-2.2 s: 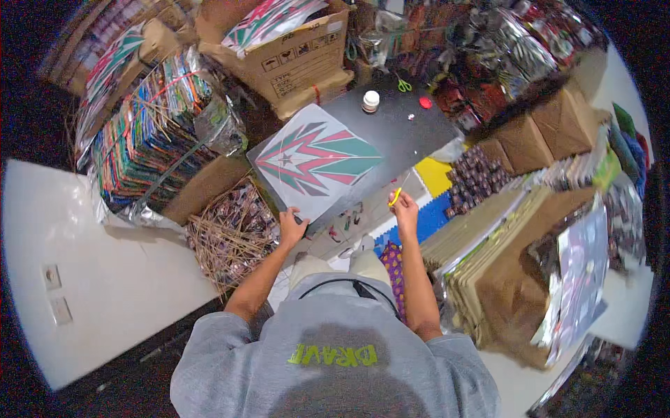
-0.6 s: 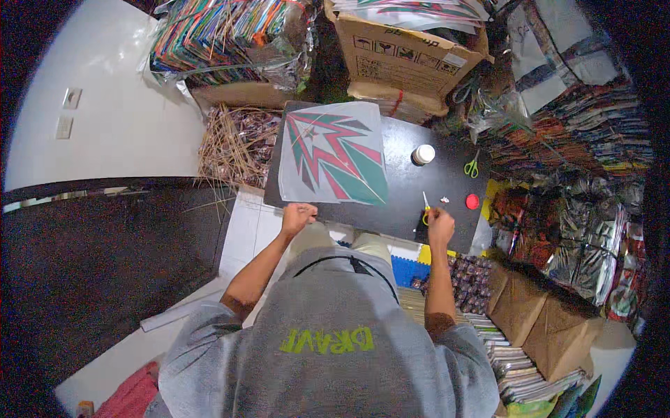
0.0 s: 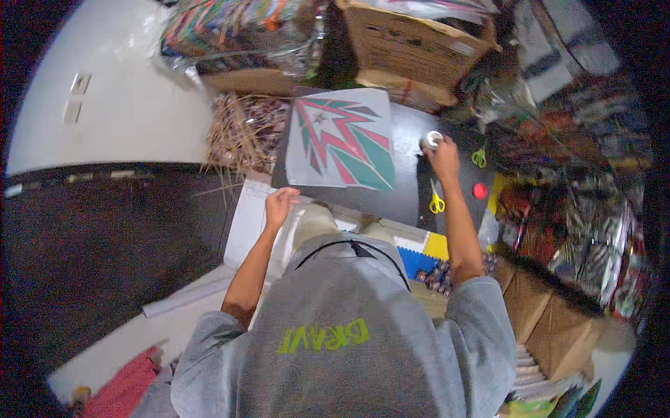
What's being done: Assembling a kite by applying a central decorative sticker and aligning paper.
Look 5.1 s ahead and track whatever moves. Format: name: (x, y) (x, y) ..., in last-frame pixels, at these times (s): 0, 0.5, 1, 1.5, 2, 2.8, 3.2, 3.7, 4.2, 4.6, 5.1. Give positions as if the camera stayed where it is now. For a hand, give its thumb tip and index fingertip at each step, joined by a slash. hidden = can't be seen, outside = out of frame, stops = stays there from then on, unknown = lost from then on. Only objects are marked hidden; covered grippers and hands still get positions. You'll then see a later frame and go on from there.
diamond kite with red and green pattern: (340, 140) (340, 140) (340, 140) (343, 136) (349, 141) (348, 137) (342, 142) (329, 127) (329, 130) (332, 128) (334, 130)
left hand: (290, 190)/(294, 192) (286, 190)/(287, 191) (266, 164)/(271, 169) (295, 134)/(301, 120) (318, 142)/(326, 122) (315, 168)/(322, 146) (324, 181)/(325, 158) (320, 172)/(319, 152) (317, 186)/(330, 173) (314, 193)/(330, 181) (312, 196)/(327, 183)
right hand: (428, 151)/(435, 141) (436, 148)/(440, 140) (444, 142)/(452, 139) (384, 178)/(392, 172) (377, 222)/(385, 220) (373, 207)/(382, 205) (384, 195)/(390, 191) (379, 187)/(383, 184) (351, 194)/(354, 190) (335, 201)/(338, 195) (335, 201)/(337, 191)

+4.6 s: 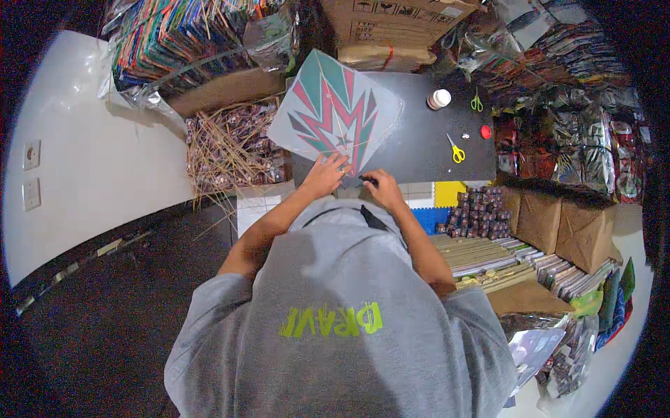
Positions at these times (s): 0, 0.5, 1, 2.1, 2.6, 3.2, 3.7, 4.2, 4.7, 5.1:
right hand: (366, 184)/(366, 177) (364, 184)/(362, 174) (361, 185)/(359, 172) (358, 190)/(350, 176) (360, 186)/(353, 171) (364, 182)/(358, 168) stops

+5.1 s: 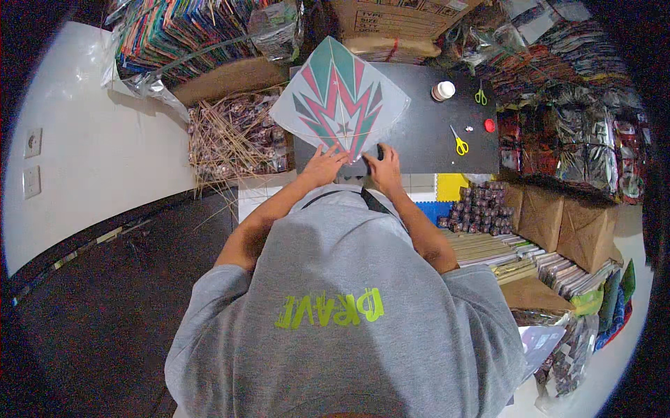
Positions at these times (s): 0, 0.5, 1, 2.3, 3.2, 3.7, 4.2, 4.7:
right hand: (368, 165)/(362, 156) (378, 160)/(370, 148) (376, 163)/(366, 150) (369, 171)/(357, 160) (364, 174)/(353, 164) stops

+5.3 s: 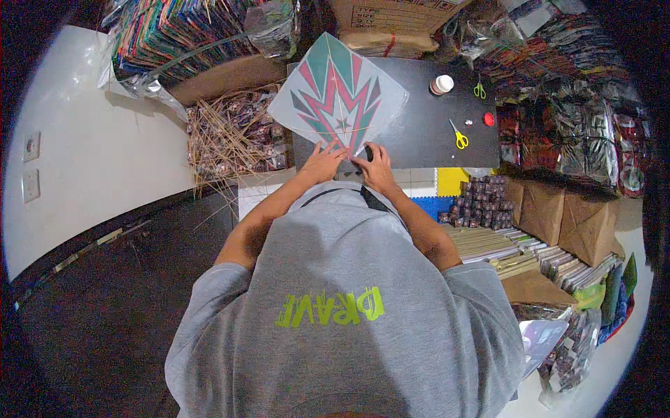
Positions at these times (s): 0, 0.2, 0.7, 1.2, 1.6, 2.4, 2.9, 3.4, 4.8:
right hand: (364, 168)/(353, 157) (368, 162)/(360, 151) (446, 94)/(451, 81) (438, 94)/(440, 89) (440, 90)/(444, 82) (376, 158)/(368, 142) (377, 155)/(371, 139) (379, 152)/(374, 137) (385, 143)/(380, 131)

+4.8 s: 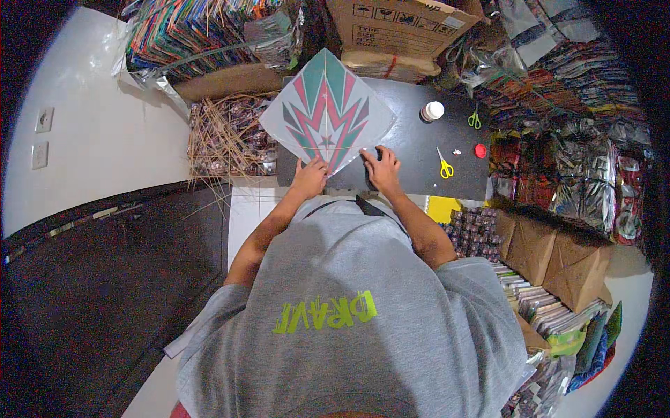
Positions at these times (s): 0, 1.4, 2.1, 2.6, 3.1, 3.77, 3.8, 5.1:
right hand: (369, 164)/(366, 151) (373, 156)/(372, 145) (356, 172)/(352, 160) (359, 168)/(356, 158) (363, 164)/(362, 153) (358, 167)/(357, 158) (359, 165)/(359, 156) (431, 121)/(437, 113)

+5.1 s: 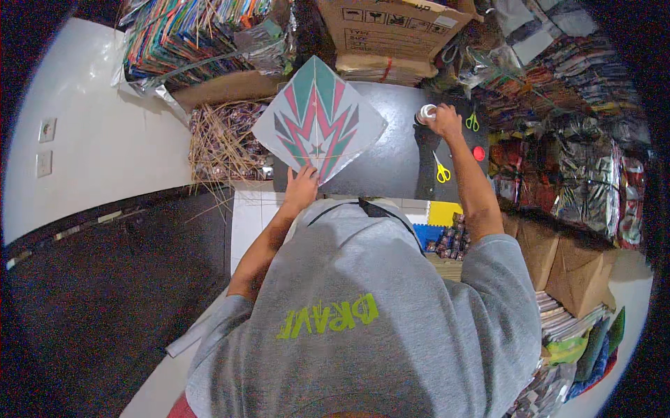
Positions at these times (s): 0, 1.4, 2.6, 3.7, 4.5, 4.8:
left hand: (316, 187)/(317, 177) (340, 179)/(344, 157) (340, 180)/(344, 156) (338, 175)/(340, 155) (354, 174)/(352, 157) (352, 174)/(352, 157)
right hand: (425, 123)/(431, 115) (364, 173)/(362, 154) (372, 165)/(371, 149) (383, 155)/(384, 142) (372, 166)/(369, 152) (375, 161)/(373, 148)

